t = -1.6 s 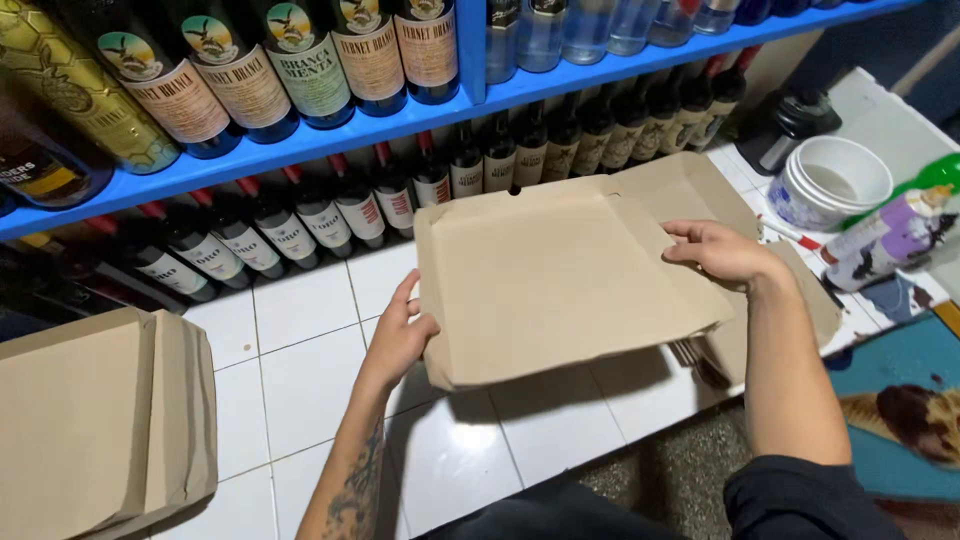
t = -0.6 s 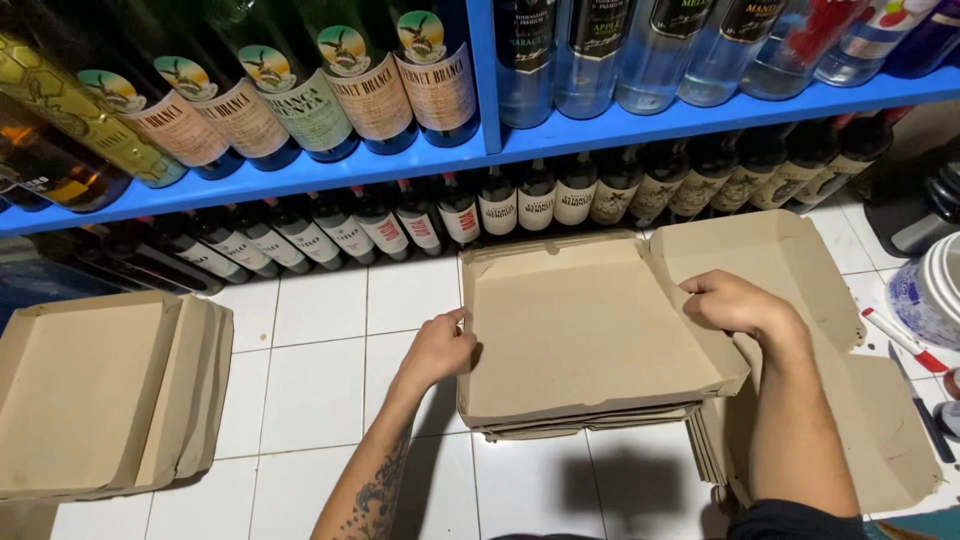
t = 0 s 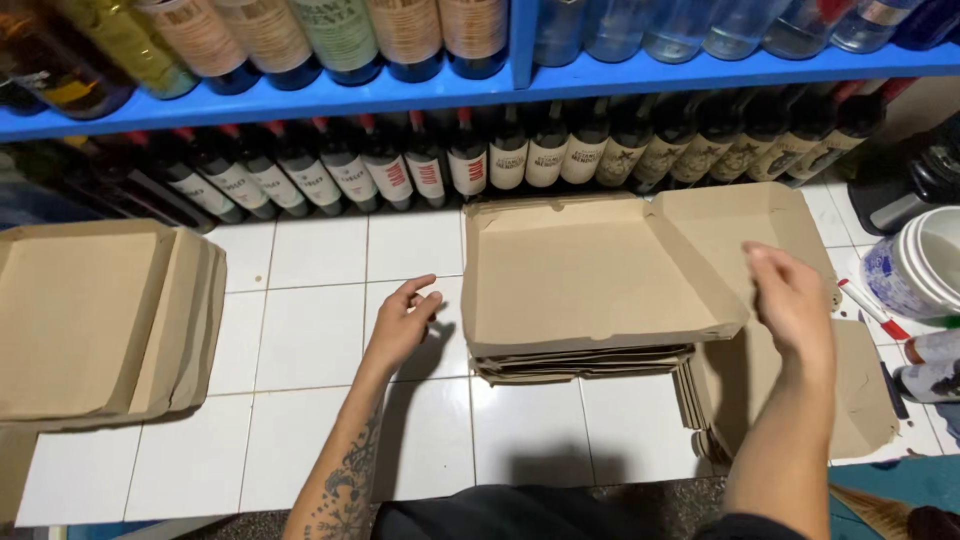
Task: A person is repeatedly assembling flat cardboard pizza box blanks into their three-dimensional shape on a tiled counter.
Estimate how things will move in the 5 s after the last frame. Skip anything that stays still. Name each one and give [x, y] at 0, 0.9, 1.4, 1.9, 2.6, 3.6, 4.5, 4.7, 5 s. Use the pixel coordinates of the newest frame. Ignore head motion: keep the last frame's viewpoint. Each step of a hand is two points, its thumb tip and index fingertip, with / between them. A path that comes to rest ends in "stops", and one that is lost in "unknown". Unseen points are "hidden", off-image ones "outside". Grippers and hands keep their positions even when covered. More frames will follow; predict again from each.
brown cardboard pizza box tray: [72, 320] [72, 320] [105, 311] [74, 314] [297, 343] [343, 344] [341, 346] [333, 348] [318, 372]
left hand: [435, 295]/[437, 281] [64, 427]/[65, 415] outside outside [140, 419]/[142, 427] [347, 433]/[353, 417] [334, 443]/[343, 423] [328, 452]/[330, 421] [297, 446]/[299, 409]
right hand: [754, 254]/[747, 246] [362, 472]/[362, 463] [303, 460]/[316, 461] [307, 465]/[319, 463] [359, 434]/[376, 394] [383, 429]/[399, 401] [391, 443]/[399, 399] [402, 441]/[402, 406] [403, 432]/[411, 400]

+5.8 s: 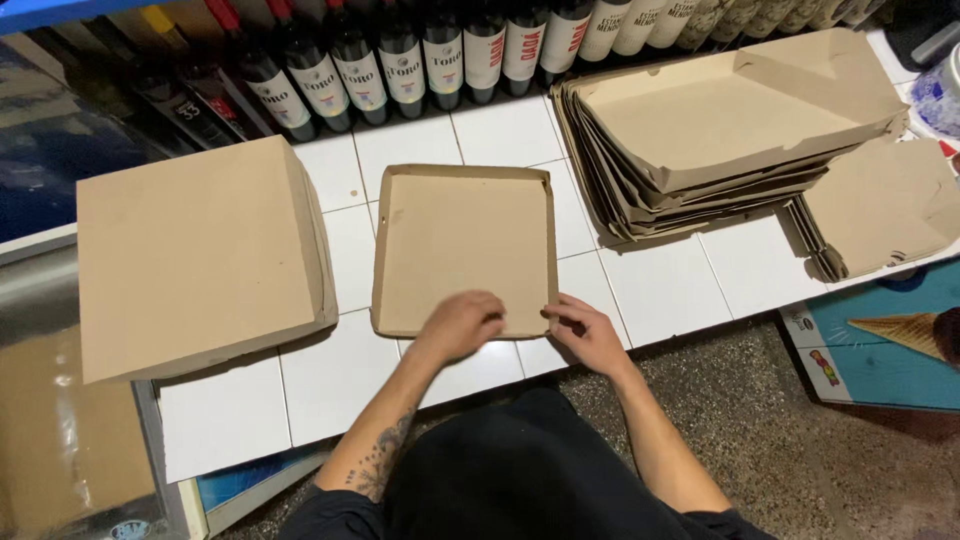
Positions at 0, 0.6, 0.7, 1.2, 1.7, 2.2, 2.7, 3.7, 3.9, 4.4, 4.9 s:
brown cardboard pizza box tray: [463, 251] [463, 250] [463, 249] [450, 256] [455, 268] [446, 263] [445, 266] [451, 256] [450, 257] [453, 256] [458, 270]
left hand: [502, 327]/[499, 319] [527, 332]/[532, 333] [526, 332]/[530, 333] [515, 349]/[493, 326] [498, 344]/[468, 314] [506, 340]/[525, 329] [503, 349]/[517, 341] [517, 345]/[524, 323] [519, 332]/[525, 325] [520, 342]/[519, 337] [490, 353]/[465, 329]
right hand: [555, 329]/[546, 308] [543, 331]/[542, 294] [542, 332]/[540, 294] [571, 309]/[574, 278] [572, 318]/[562, 290] [543, 330]/[543, 295] [559, 325]/[559, 288] [546, 326]/[539, 317] [540, 324]/[539, 310] [561, 321]/[554, 294] [578, 306]/[571, 283]

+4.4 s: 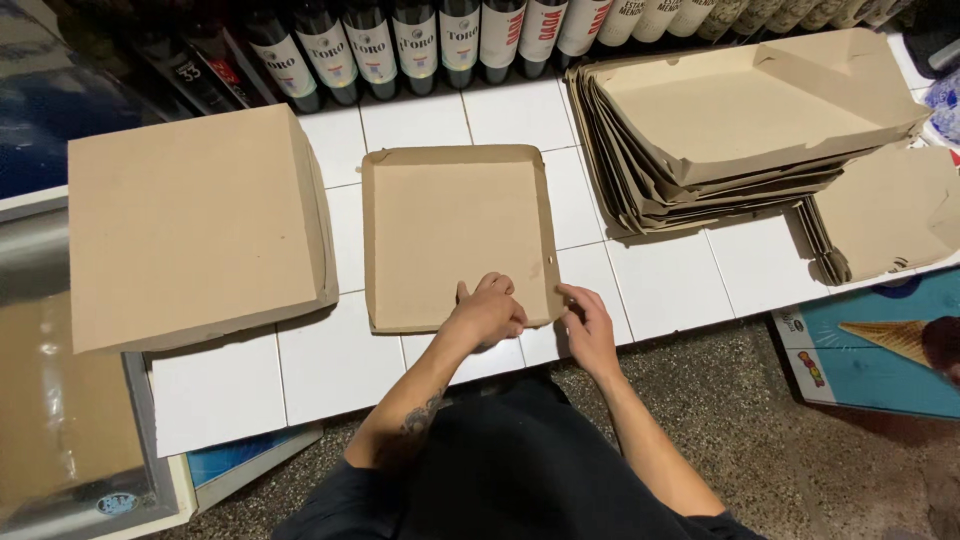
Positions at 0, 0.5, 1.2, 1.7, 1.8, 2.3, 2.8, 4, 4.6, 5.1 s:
brown cardboard pizza box tray: [459, 240] [463, 253] [466, 252] [472, 259] [475, 261] [474, 235] [576, 167] [708, 117] stops
left hand: [522, 330]/[522, 325] [493, 340]/[468, 315] [432, 350]/[422, 317] [386, 353]/[376, 311] [380, 353]/[370, 307] [364, 332]/[348, 299] [450, 254]/[442, 208] [680, 108]/[664, 121] [583, 167]/[571, 163] [380, 284]/[379, 276]
right hand: [566, 311]/[559, 284] [583, 297]/[578, 273] [577, 298]/[574, 288] [568, 308]/[570, 289] [572, 314]/[568, 295] [590, 314]/[586, 259] [769, 232]/[797, 172] [910, 118]/[906, 59] [837, 224]/[804, 226] [633, 292]/[614, 291]

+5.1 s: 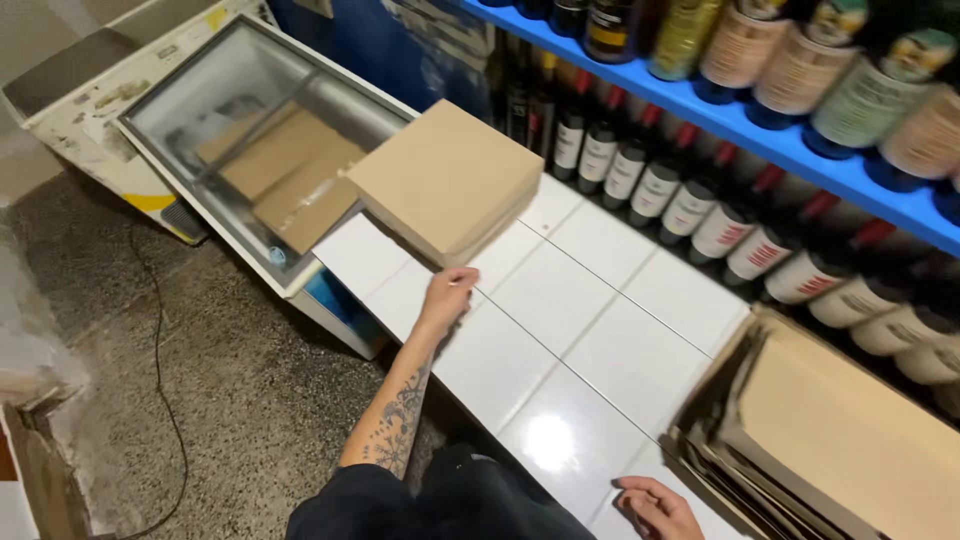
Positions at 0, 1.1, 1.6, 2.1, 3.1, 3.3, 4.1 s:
left hand: [473, 277]/[479, 274] [740, 304]/[742, 303] [771, 317]/[788, 329] [756, 321]/[770, 316] [354, 187]/[357, 196] [358, 172]/[363, 188] [358, 168]/[359, 177]
right hand: [629, 497]/[617, 481] [617, 531]/[612, 524] outside outside [536, 392]/[534, 399] [513, 358]/[511, 365] [447, 238]/[470, 243]

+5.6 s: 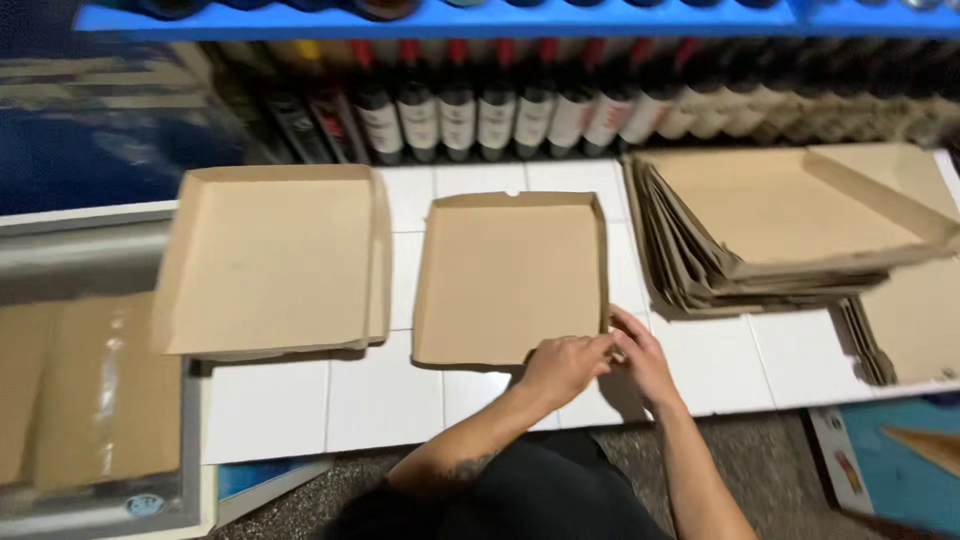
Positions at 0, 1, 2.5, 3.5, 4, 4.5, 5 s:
notched brown cardboard pizza box tray: [513, 279] [516, 286] [524, 294] [527, 317] [527, 283] [542, 287] [544, 287]
left hand: [606, 370]/[614, 345] [501, 374]/[502, 370] [432, 361]/[431, 360] [445, 367]/[446, 360] [507, 378]/[507, 375] [450, 384]/[460, 366] [448, 366]/[459, 364]
right hand: [619, 331]/[612, 308] [598, 382]/[596, 352] [597, 385]/[599, 350] [649, 307]/[649, 295] [552, 391]/[541, 373] [556, 381]/[543, 373] [570, 386]/[553, 373]

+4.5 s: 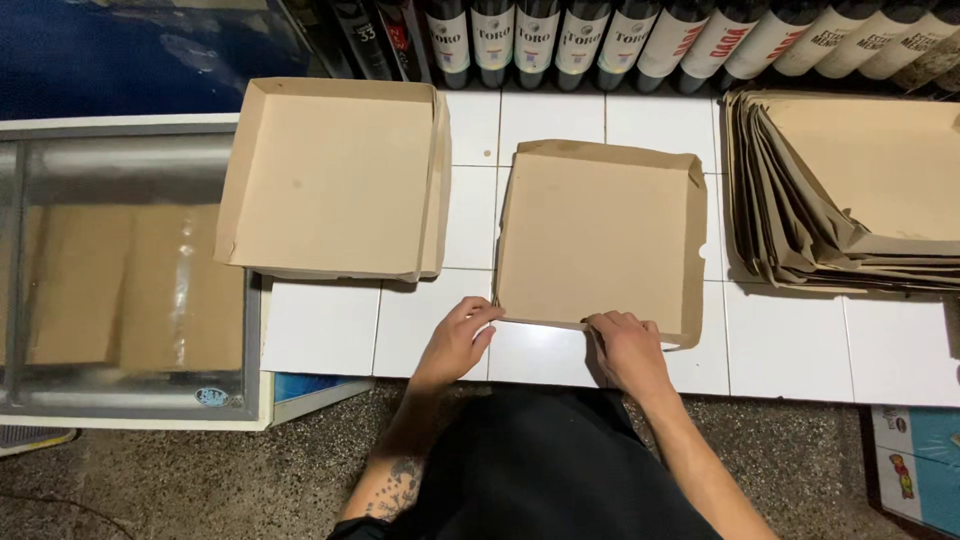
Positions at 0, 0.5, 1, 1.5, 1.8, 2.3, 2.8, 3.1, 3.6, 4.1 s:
notched brown cardboard pizza box tray: [600, 240] [602, 240] [580, 228] [590, 222] [580, 233] [584, 243] [575, 235] [588, 229] [580, 242] [583, 251]
left hand: [490, 329]/[502, 313] [489, 310]/[501, 310] [582, 346]/[576, 341] [604, 333]/[617, 330] [622, 334]/[632, 329] [576, 337]/[602, 320] [519, 320]/[535, 319] [591, 333]/[594, 335] [626, 341]/[628, 334] [581, 369]/[597, 354]
right hand: [601, 340]/[588, 331] [615, 347]/[598, 331] [631, 325]/[624, 310] [660, 337]/[664, 317] [659, 336]/[673, 316] [663, 338]/[686, 313] [708, 289]/[726, 275] [659, 329]/[661, 317] [663, 342]/[676, 322] [683, 345]/[687, 308]

